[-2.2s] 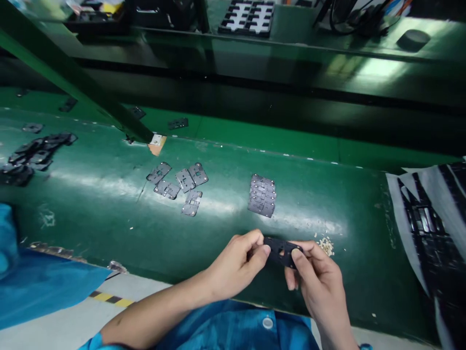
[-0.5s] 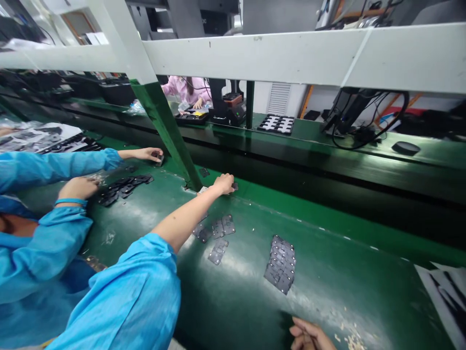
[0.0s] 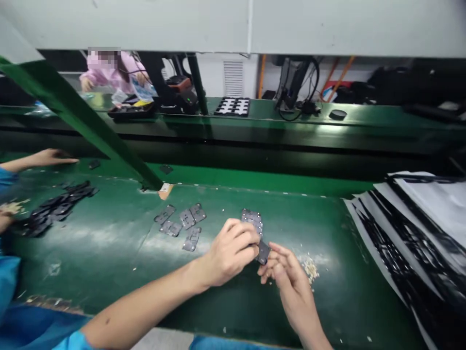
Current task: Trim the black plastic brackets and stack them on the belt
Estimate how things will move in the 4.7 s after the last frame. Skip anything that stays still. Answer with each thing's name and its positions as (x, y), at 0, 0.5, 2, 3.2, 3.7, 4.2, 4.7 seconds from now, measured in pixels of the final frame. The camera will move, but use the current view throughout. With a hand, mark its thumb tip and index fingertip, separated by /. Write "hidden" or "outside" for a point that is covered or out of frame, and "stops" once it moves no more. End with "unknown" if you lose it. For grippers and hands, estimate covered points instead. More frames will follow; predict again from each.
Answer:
black plastic bracket: (261, 250) (281, 272) (293, 299) (302, 296) (304, 293) (323, 279) (323, 289)
left hand: (254, 247)/(254, 258) (280, 272)/(279, 283) (292, 299)/(288, 320) (281, 280)/(284, 301) (282, 283)/(285, 298) (276, 280)/(285, 287) (299, 283)/(293, 309)
right hand: (278, 260)/(270, 247) (289, 277)/(289, 271) (312, 304)/(307, 300) (308, 306)/(305, 294) (308, 302)/(306, 289) (326, 290)/(324, 274) (322, 285)/(316, 284)

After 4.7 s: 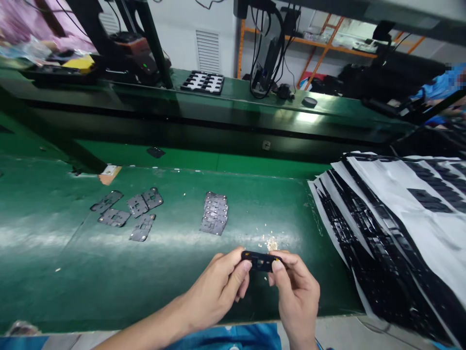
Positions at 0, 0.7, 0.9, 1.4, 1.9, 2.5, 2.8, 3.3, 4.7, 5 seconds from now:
black plastic bracket: (261, 262) (254, 269) (249, 267) (248, 269) (243, 270) (237, 270) (230, 269) (220, 260) (211, 234) (211, 234)
black plastic bracket: (155, 153) (155, 153) (155, 153) (155, 153) (155, 153) (155, 153) (155, 153) (155, 153) (192, 154) (201, 159)
left hand: (252, 260)/(246, 286) (241, 263)/(242, 285) (238, 257)/(238, 277) (235, 260)/(237, 279) (230, 255)/(230, 278) (222, 258)/(219, 280) (219, 254)/(212, 279) (209, 253)/(205, 264) (202, 152)/(200, 147) (220, 170)/(217, 168)
right hand: (275, 259)/(269, 259) (266, 265)/(265, 270) (262, 266)/(259, 269) (260, 267)/(257, 267) (255, 276)/(251, 272) (250, 269)/(247, 264) (240, 267)/(238, 265) (231, 259)/(231, 258) (252, 260)/(247, 258) (250, 257)/(245, 254)

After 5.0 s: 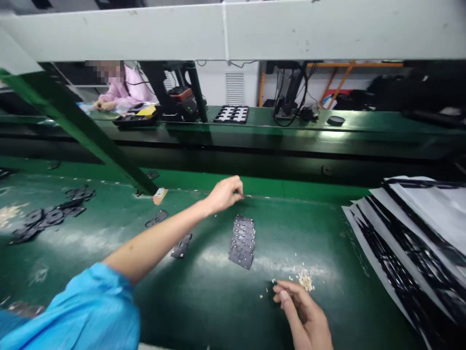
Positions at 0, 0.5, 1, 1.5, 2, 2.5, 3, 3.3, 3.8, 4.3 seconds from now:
black plastic bracket: (237, 193) outside hidden hidden outside (245, 333) (247, 313) (252, 313) (256, 308) (253, 335)
left hand: (248, 195)/(245, 193) (276, 310)/(271, 264) outside outside outside (278, 338)/outside (279, 325)/(260, 342) (279, 322)/(262, 337) (271, 306)/(269, 323) (258, 295)/(256, 322)
right hand: (281, 291)/(274, 286) (284, 300)/(287, 289) outside outside outside (293, 341)/(283, 334) (291, 326)/(283, 326) (295, 324)/(290, 337) (285, 316)/(283, 328) (283, 333)/(278, 345)

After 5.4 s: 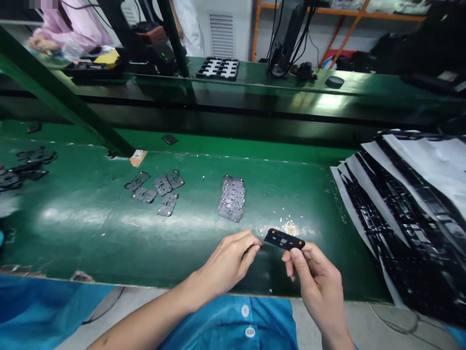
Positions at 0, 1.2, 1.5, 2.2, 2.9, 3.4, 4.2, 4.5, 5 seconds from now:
black plastic bracket: (284, 240) (271, 248) (275, 257) (277, 271) (267, 273) (266, 275) (257, 275) (258, 280) (231, 246)
left hand: (257, 246)/(263, 252) (266, 244)/(267, 262) (268, 251)/(260, 275) (270, 263)/(260, 286) (256, 255)/(251, 281) (253, 259)/(249, 284) (245, 252)/(241, 278) (246, 260)/(240, 288) (225, 237)/(215, 249)
right hand: (293, 250)/(286, 261) (284, 249)/(280, 239) (289, 252)/(284, 248) (293, 260)/(290, 272) (281, 267)/(283, 276) (279, 268)/(277, 275) (272, 270)/(265, 274) (272, 265)/(269, 279) (247, 256)/(249, 248)

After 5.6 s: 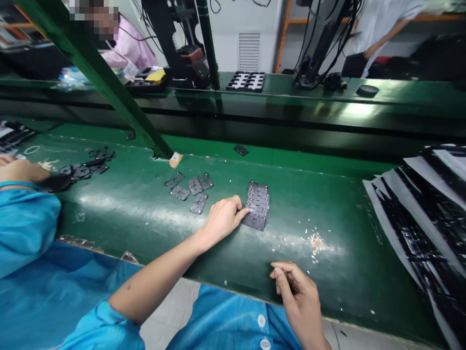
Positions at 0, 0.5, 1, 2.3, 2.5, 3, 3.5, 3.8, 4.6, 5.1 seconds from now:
black plastic bracket: (241, 150) (249, 149) (251, 152) (345, 328) (381, 334) (368, 325) (381, 321) (350, 309) (355, 306) (351, 305)
left hand: (246, 211)/(240, 213) (251, 153)/(250, 146) (250, 154)/(250, 147) (292, 276)/(289, 278) (303, 276)/(295, 264) (295, 274)/(291, 282) (294, 272)/(284, 281) (299, 279)/(285, 290) (300, 284)/(303, 293) (299, 283)/(302, 296)
right hand: (277, 269)/(271, 269) (279, 271)/(272, 270) (277, 271)/(270, 271) (298, 274)/(294, 267) (311, 269)/(305, 275) (317, 272)/(312, 263) (360, 290)/(354, 302) (344, 274)/(331, 273) (323, 274)/(303, 272) (323, 276)/(304, 275)

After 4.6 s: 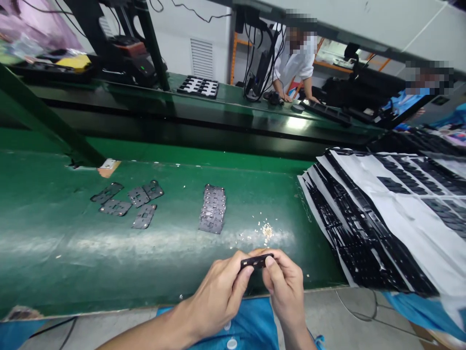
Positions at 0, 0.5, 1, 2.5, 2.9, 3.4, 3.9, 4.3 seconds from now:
black plastic bracket: (257, 262) (257, 263) (256, 259) (239, 246) (240, 248) (242, 247) (239, 247) (263, 235)
left hand: (249, 269)/(252, 277) (248, 269)/(252, 280) (248, 265)/(250, 277) (228, 239)/(225, 261) (227, 238)/(225, 258) (230, 240)/(227, 257) (233, 235)/(230, 252) (240, 245)/(241, 251)
right hand: (266, 254)/(253, 259) (267, 256)/(254, 261) (267, 256)/(252, 257) (246, 250)/(236, 241) (246, 256)/(234, 243) (249, 253)/(239, 241) (250, 253)/(236, 244) (271, 241)/(262, 232)

